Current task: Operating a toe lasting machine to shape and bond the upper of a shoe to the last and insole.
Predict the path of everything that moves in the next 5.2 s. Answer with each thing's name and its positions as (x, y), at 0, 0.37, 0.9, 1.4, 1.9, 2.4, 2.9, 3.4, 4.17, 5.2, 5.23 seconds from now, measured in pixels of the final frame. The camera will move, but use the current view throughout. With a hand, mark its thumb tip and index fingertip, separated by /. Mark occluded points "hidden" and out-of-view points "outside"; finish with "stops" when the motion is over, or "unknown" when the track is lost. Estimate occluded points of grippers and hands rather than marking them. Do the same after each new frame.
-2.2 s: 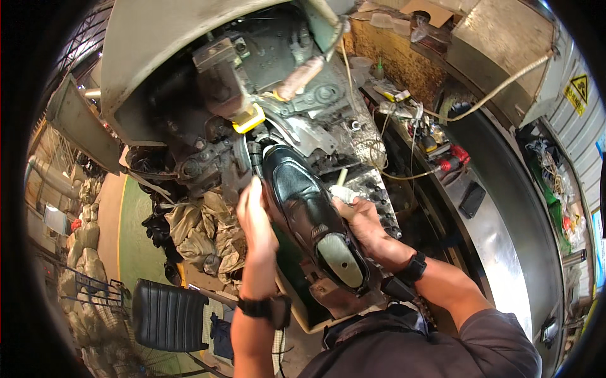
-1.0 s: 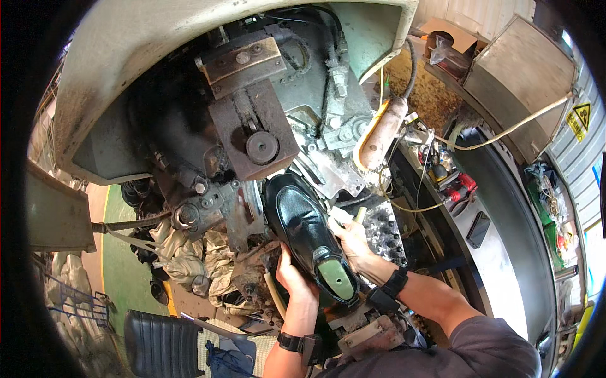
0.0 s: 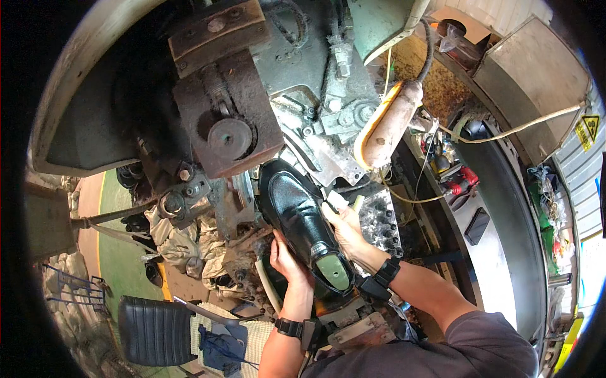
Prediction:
black leather shoe on green last: (302, 223) (301, 224) (301, 224) (301, 219) (301, 219) (299, 223) (315, 210) (300, 224) (309, 231) (308, 242) (309, 243)
left hand: (273, 232)/(286, 225) (273, 231)/(285, 225) (271, 229)/(285, 226) (276, 314)/(274, 312) (248, 282)/(243, 276) (278, 233)/(301, 220) (279, 234)/(299, 219) (333, 252)/(280, 233) (332, 253)/(282, 234) (338, 244)/(285, 233) (339, 245)/(286, 233)
right hand: (323, 206)/(318, 198) (323, 204)/(318, 196) (328, 208)/(322, 208) (396, 255)/(396, 256) (396, 239)/(400, 237) (326, 211)/(310, 220) (328, 211)/(319, 210) (358, 248)/(362, 244) (360, 243)/(362, 239) (364, 239)/(369, 236) (364, 239)/(369, 236)

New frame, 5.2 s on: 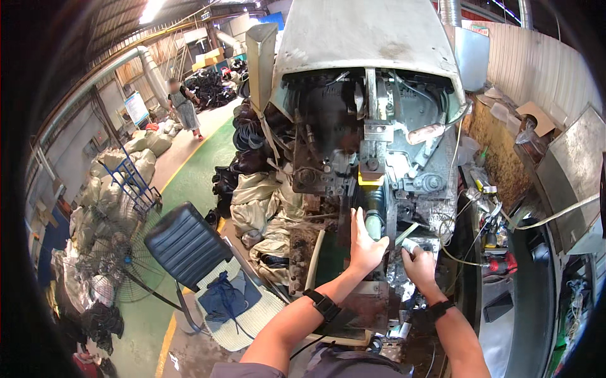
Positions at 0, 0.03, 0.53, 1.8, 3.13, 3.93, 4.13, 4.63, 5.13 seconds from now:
black leather shoe on green last: (371, 208) (371, 208) (374, 208) (376, 209) (476, 369) hidden hidden hidden hidden
black leather shoe upper: hidden hidden hidden hidden (545, 268) (545, 268) (545, 268) (529, 311) (505, 353)
left hand: (386, 238)/(358, 208) (386, 238)/(359, 209) (386, 238)/(359, 208) (275, 325)/(286, 349) (524, 347)/(523, 340) (502, 326)/(504, 320) (524, 292)/(528, 286) (549, 294)/(545, 293) (539, 270)/(536, 272)
right hand: (404, 251)/(409, 253) (404, 251)/(409, 253) (406, 250)/(410, 250) (362, 247)/(389, 236) outside outside outside (530, 345)/(520, 353) (510, 367)/(500, 374)

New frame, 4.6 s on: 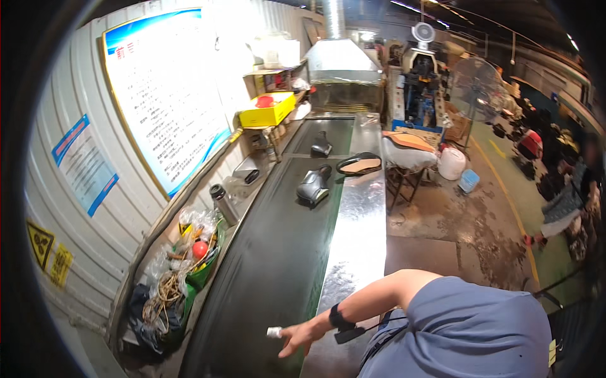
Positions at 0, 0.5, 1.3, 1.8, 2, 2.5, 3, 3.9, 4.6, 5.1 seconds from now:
black leather shoe upper: outside (291, 346) (349, 284) (353, 265) (362, 264) (345, 327) (362, 327) outside hidden hidden
green shoe last with white insole: hidden hidden (284, 346) (355, 315) (360, 316) (383, 319) (409, 336) (463, 366) hidden hidden
left hand: outside outside (298, 373)/(268, 362) (398, 314)/(391, 306) (359, 309)/(364, 313) (300, 331)/(300, 335) (333, 326)/(321, 343) outside unknown
right hand: (281, 355)/(278, 340) (300, 331)/(303, 322) (367, 280)/(358, 271) (382, 253)/(377, 260) (391, 239)/(384, 248) (395, 328)/(387, 320) (407, 316)/(379, 304) outside unknown

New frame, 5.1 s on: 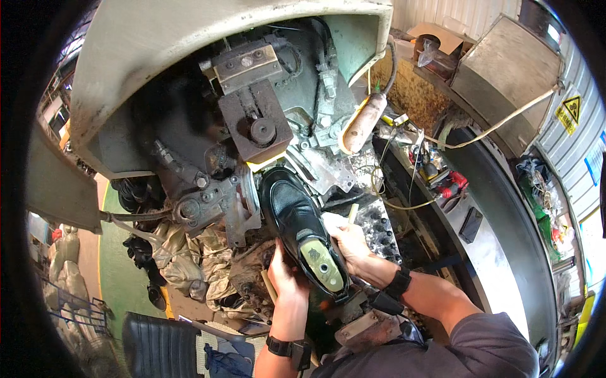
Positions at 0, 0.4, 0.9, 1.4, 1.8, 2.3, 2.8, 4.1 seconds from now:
green shoe last with white insole: (321, 264) (329, 269) (332, 270) (333, 268) (330, 268) (330, 268) (336, 265) (325, 259)
left hand: (276, 239)/(291, 231) (280, 241)/(292, 234) (277, 240)/(289, 235) (281, 235)/(295, 229) (243, 298)/(249, 297) (259, 247)/(269, 240) (291, 240)/(287, 228) (334, 249)/(289, 235)
right hand: (325, 224)/(321, 221) (327, 221)/(322, 216) (324, 219)/(318, 214) (328, 219)/(320, 219) (390, 231)/(394, 228) (343, 210)/(335, 214) (330, 211)/(317, 207) (359, 246)/(366, 243)

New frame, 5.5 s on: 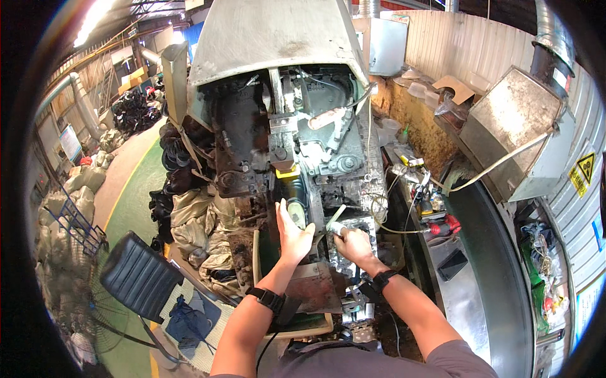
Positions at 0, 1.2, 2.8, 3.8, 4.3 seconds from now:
black leather shoe upper: (293, 194) (294, 192) (381, 317) outside outside
green shoe last with white insole: (296, 215) (296, 209) (379, 320) outside outside
left hand: (310, 225)/(280, 199) (312, 220)/(295, 192) (371, 251)/(406, 262) (391, 305)/(383, 305) (475, 247)/(467, 245)
right hand: (335, 236)/(341, 237) (342, 230)/(347, 228) (417, 334)/(396, 328) (474, 343)/(472, 342) (435, 366)/(449, 355)

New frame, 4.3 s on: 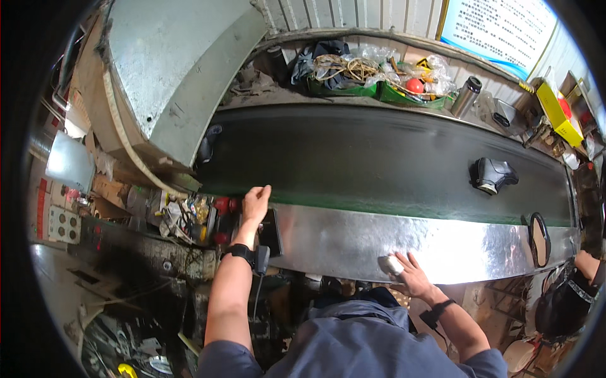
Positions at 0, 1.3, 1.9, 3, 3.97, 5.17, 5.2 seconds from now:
black leather shoe upper: (208, 144) (333, 206) (388, 252) (392, 241) (416, 225) (382, 267) (382, 266)
green shoe last with white insole: hidden hidden hidden (197, 148) (334, 210) hidden hidden
left hand: (268, 186)/(265, 190) (333, 182)/(323, 177) (352, 244)/(353, 235) (237, 146)/(229, 147) (336, 247)/(349, 233) (359, 225)/(350, 227) (360, 227)/(350, 226)
right hand: (393, 287)/(391, 267) (361, 239)/(371, 222) (421, 270)/(420, 263) (429, 275)/(432, 269) (447, 255)/(438, 251) (386, 313)/(408, 275) (387, 314)/(408, 276)

